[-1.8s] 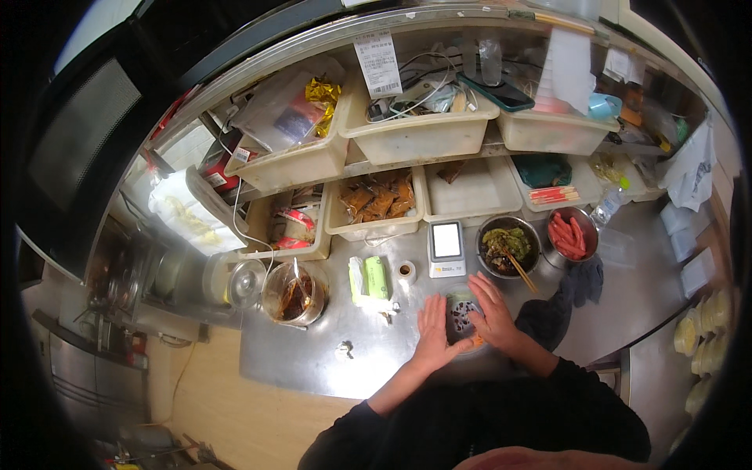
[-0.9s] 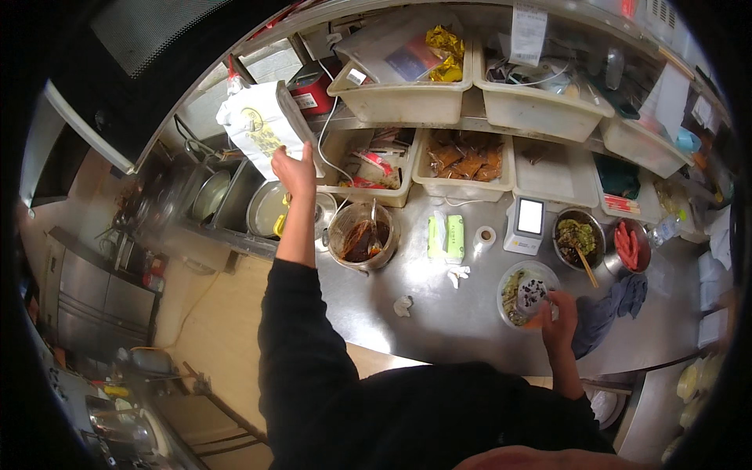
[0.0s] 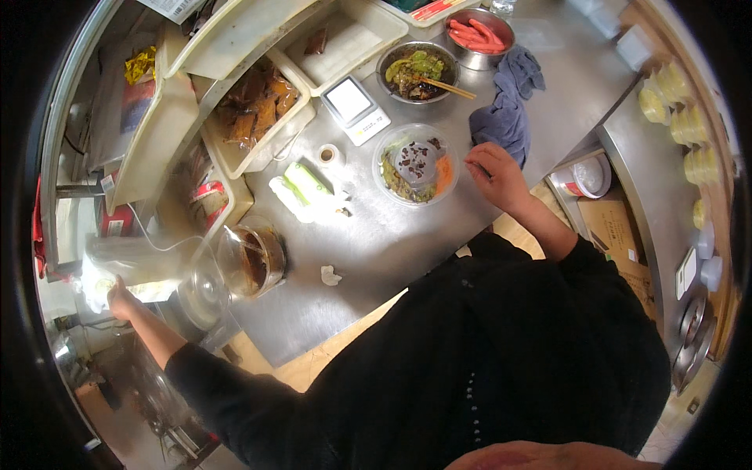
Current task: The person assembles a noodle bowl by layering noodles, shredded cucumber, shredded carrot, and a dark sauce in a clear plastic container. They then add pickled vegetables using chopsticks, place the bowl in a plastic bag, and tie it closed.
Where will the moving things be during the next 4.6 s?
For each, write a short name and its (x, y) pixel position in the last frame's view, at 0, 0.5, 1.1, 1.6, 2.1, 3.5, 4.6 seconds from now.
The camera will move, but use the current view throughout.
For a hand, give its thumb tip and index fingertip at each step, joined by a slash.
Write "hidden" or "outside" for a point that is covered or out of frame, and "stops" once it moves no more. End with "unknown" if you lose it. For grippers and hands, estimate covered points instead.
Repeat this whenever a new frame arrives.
clear lidded noodle bowl: (416, 164) (416, 164) (416, 164) (416, 164) (416, 164) (416, 164) (531, 100)
white plastic bag with yellow logo: (132, 273) (131, 286) (241, 269) (364, 283) (366, 263) (336, 242) (408, 202)
left hand: (115, 274)/(116, 284) (107, 294)/(113, 308) (314, 273)/(312, 271) (406, 277)/(405, 269) (372, 231)/(374, 238) (307, 301)/(308, 306) (342, 233)/(357, 238)
right hand: (473, 167)/(471, 161) (480, 165)/(477, 160) (394, 156)/(374, 147) (359, 199)/(361, 202) (376, 238)/(381, 222) (361, 161)/(337, 145) (571, 100)/(558, 108)

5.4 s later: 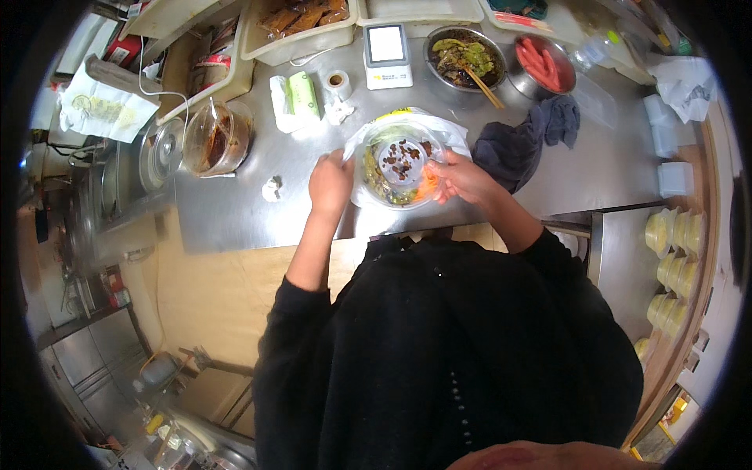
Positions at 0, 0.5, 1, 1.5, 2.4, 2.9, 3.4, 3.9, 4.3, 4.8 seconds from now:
clear lidded noodle bowl: (401, 163) (397, 153) (406, 146) (405, 146) (374, 139) (363, 137) stops
white plastic bag with yellow logo: (405, 159) (391, 159) (395, 143) (401, 142) (388, 108) (373, 110) (353, 128) (369, 136) (362, 152) (367, 148)
chopsticks in red wrapper: hidden hidden hidden hidden hidden outside (339, 144) (369, 140) stops
left hand: (346, 163)/(340, 161) (330, 167)/(339, 176) (320, 153)/(326, 157) (308, 115)/(288, 83) (278, 144)/(247, 118) (281, 145)/(242, 115) (292, 168)/(244, 131) (278, 161)/(256, 117) (302, 137)/(294, 92) (344, 166)/(317, 96)
right hand: (429, 162)/(425, 164) (436, 130)/(445, 121) (454, 130)/(447, 104) (446, 93)/(426, 27) (507, 17)/(505, 18) outside (346, 150)/(340, 138) (432, 84)/(440, 51) (413, 102)/(387, 45) (396, 138)/(424, 65)

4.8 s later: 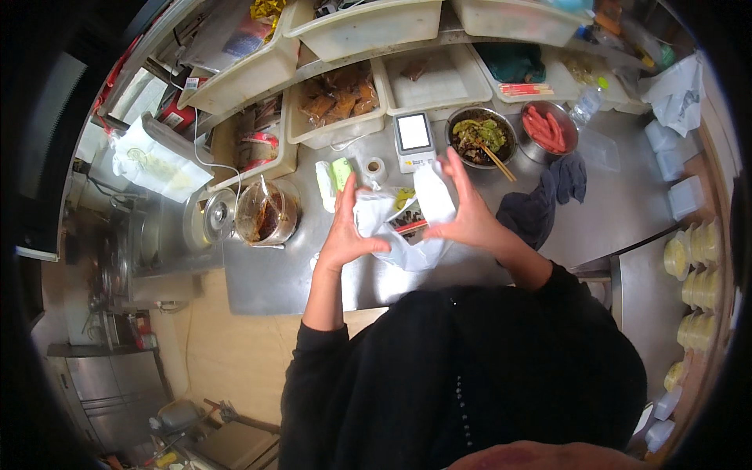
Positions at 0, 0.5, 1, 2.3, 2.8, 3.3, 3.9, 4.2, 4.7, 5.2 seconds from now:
white plastic bag with yellow logo: (405, 229) (401, 224) (404, 227) (408, 230) (410, 230) (417, 226) (421, 225) (421, 222) (428, 215) (428, 215)
left hand: (387, 244)/(361, 184) (347, 194)/(349, 189) (340, 233)/(348, 208) (375, 197)/(368, 164) (361, 202)/(350, 193) (362, 184)/(363, 180) (395, 198)/(394, 190) (397, 191)/(388, 175) (363, 243)/(362, 233) (354, 270)/(356, 265)
right hand: (428, 220)/(447, 156) (434, 175)/(437, 154) (432, 207)/(402, 148) (372, 199)/(374, 136) (427, 235)/(437, 233) (456, 201)/(454, 207) (414, 200)/(412, 196) (442, 242)/(455, 232) outside outside

